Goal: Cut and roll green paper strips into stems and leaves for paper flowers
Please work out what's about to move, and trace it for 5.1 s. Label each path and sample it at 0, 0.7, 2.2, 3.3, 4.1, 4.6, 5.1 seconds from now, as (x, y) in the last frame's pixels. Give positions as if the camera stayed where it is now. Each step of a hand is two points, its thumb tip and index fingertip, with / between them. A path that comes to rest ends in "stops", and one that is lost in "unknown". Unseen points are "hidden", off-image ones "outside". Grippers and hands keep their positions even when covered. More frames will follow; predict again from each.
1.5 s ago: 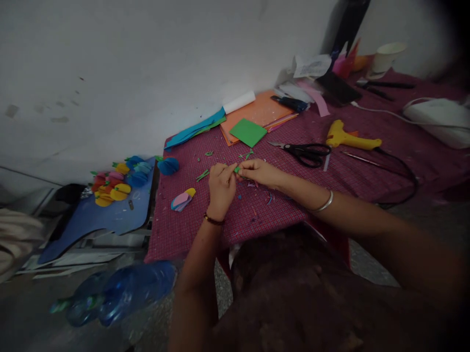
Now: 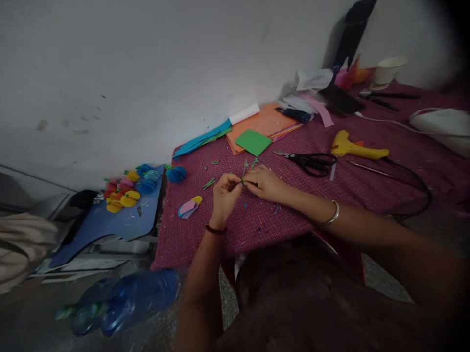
black-handled scissors: (305, 160) (305, 160) (305, 160) (305, 160) (305, 160) (292, 172) (272, 190)
folded green paper strip: (242, 179) (243, 179) (243, 184) (239, 176) (232, 172) (221, 169) (215, 170)
left hand: (242, 185)/(240, 183) (241, 183)/(245, 179) (243, 187)/(245, 182) (236, 182)/(233, 183) (227, 179)/(222, 180) (218, 178)/(213, 178) (213, 176)/(210, 182)
right hand: (245, 184)/(247, 188) (245, 182)/(249, 188) (248, 187)/(250, 191) (248, 169)/(247, 166) (258, 161)/(257, 160) unknown

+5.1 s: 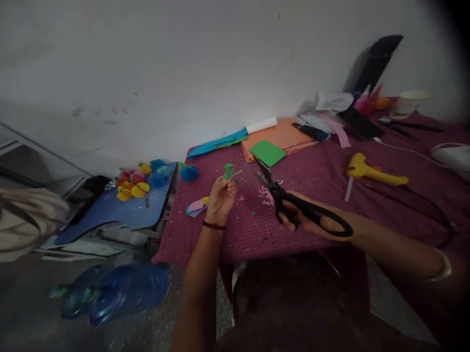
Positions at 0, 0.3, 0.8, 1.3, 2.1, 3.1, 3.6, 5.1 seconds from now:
black-handled scissors: (288, 198) (280, 200) (281, 199) (279, 195) (313, 183) stops
folded green paper strip: (230, 172) (229, 172) (240, 176) (246, 179) (248, 182) (260, 184) (257, 189) (249, 187)
left hand: (227, 178)/(224, 183) (228, 178)/(224, 183) (237, 184)/(231, 183) (243, 186)/(238, 187) (252, 195)/(253, 198) (253, 189)/(254, 183) (253, 189)/(258, 186) (241, 180)/(243, 186)
right hand: (308, 220)/(279, 205) (299, 208)/(274, 209) (294, 204)/(273, 208) (288, 200)/(276, 209) (264, 194)/(256, 185) (264, 187)/(270, 193) (258, 191)/(260, 198) (253, 193)/(256, 199)

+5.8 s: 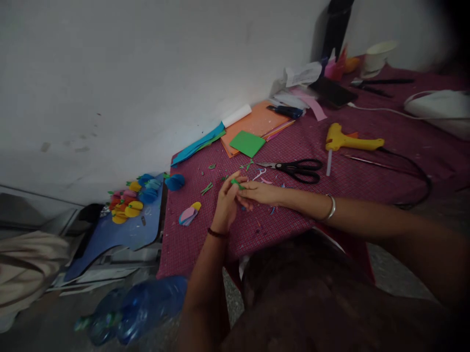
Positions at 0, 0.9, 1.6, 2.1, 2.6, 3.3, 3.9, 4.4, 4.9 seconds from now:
black-handled scissors: (292, 169) (288, 162) (259, 211) (267, 209) (263, 210) (285, 162) (283, 167) (301, 164) (301, 164)
folded green paper strip: (237, 184) (212, 191) (212, 211) (213, 209) (219, 209) (211, 198) (212, 191) (229, 182) (224, 182)
thin white paper strip: (259, 175) (259, 175) (259, 175) (259, 175) (259, 175) (259, 175) (259, 175) (253, 170) (246, 165)
left hand: (238, 185)/(242, 176) (223, 191)/(229, 192) (228, 219)/(238, 214) (230, 218)/(241, 212) (236, 214)/(242, 212) (220, 193)/(233, 195) (225, 187)/(231, 194) (238, 177)/(242, 184) (236, 179)/(236, 181)
right hand: (232, 193)/(240, 201) (297, 170)/(284, 160) (274, 218)/(251, 205) (280, 218)/(257, 206) (276, 217)/(252, 208) (282, 169)/(275, 156) (276, 170)/(272, 170) (258, 177)/(257, 175) (253, 168)/(250, 168)

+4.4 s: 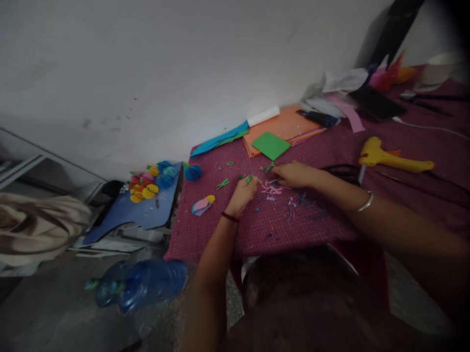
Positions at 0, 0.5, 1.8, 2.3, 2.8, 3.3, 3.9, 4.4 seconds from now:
folded green paper strip: (249, 180) (244, 179) (249, 183) (246, 181) (246, 181) (220, 165) (218, 185) (218, 185)
thin white paper strip: (272, 172) (267, 166) (262, 171) (269, 165) (264, 171) stops
left hand: (258, 176)/(260, 184) (256, 178)/(255, 180) (263, 180)/(265, 188) (258, 177)/(263, 185) (256, 177)/(258, 182) (224, 165)/(227, 170) (219, 178)/(218, 174) (268, 183)/(263, 181)
right hand: (278, 180)/(276, 178) (274, 170)/(270, 169) (262, 171)/(265, 178) (263, 169)/(268, 174) (259, 177)/(265, 181) (260, 175)/(267, 179) (262, 173)/(270, 178) (262, 175)/(266, 179)

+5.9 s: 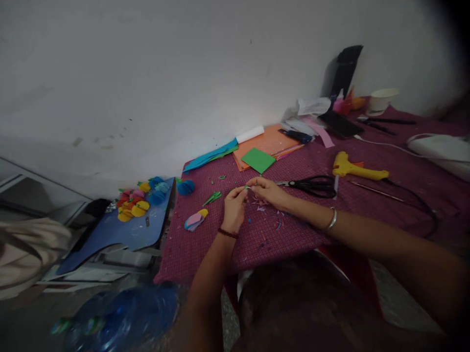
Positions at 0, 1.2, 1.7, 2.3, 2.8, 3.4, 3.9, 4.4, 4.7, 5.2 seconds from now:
short green paper strip: (246, 190) (246, 199) (249, 200) (246, 199) (247, 198) (251, 200) (255, 202) (255, 204) (253, 209) (251, 208)
left hand: (248, 191)/(246, 189) (247, 193)/(245, 194) (249, 192)/(246, 194) (245, 192)/(244, 194) (247, 192)/(244, 194) (250, 193)/(251, 198) (253, 195)/(253, 198) (254, 198)/(253, 200) (253, 202)/(250, 203) (252, 201)/(248, 203)
right hand: (250, 188)/(249, 187) (253, 193)/(245, 193) (254, 194)/(245, 192) (254, 193)/(245, 193) (254, 193)/(245, 193) (255, 192)/(256, 193) (258, 194)/(257, 195) (257, 194)/(256, 197) (256, 198)/(256, 202) (252, 200)/(253, 203)

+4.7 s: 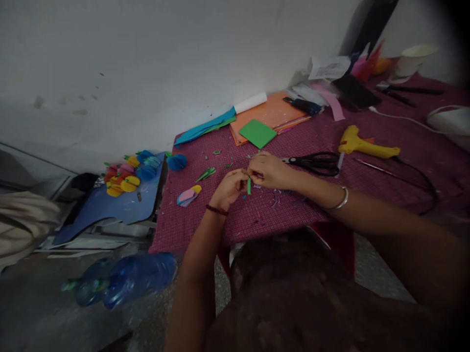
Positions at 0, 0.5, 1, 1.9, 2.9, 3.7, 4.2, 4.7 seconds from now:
short green paper strip: (249, 186) (246, 185) (249, 176) (253, 179) (249, 180) (247, 181) (246, 177) (248, 174)
thin white paper strip: hidden hidden hidden hidden hidden hidden (254, 166) (260, 157)
left hand: (249, 178)/(246, 179) (248, 178)/(244, 180) (248, 178)/(247, 181) (248, 176)/(249, 177) (246, 176)/(246, 180) (248, 175)/(245, 177) (244, 172)/(244, 176) (247, 169)/(247, 174)
right hand: (253, 174)/(253, 178) (249, 176)/(249, 179) (254, 173)/(253, 175) (253, 169)/(252, 172) (251, 174)/(252, 174) (250, 174)/(249, 176) (254, 156)/(252, 154) (249, 168)/(250, 168)

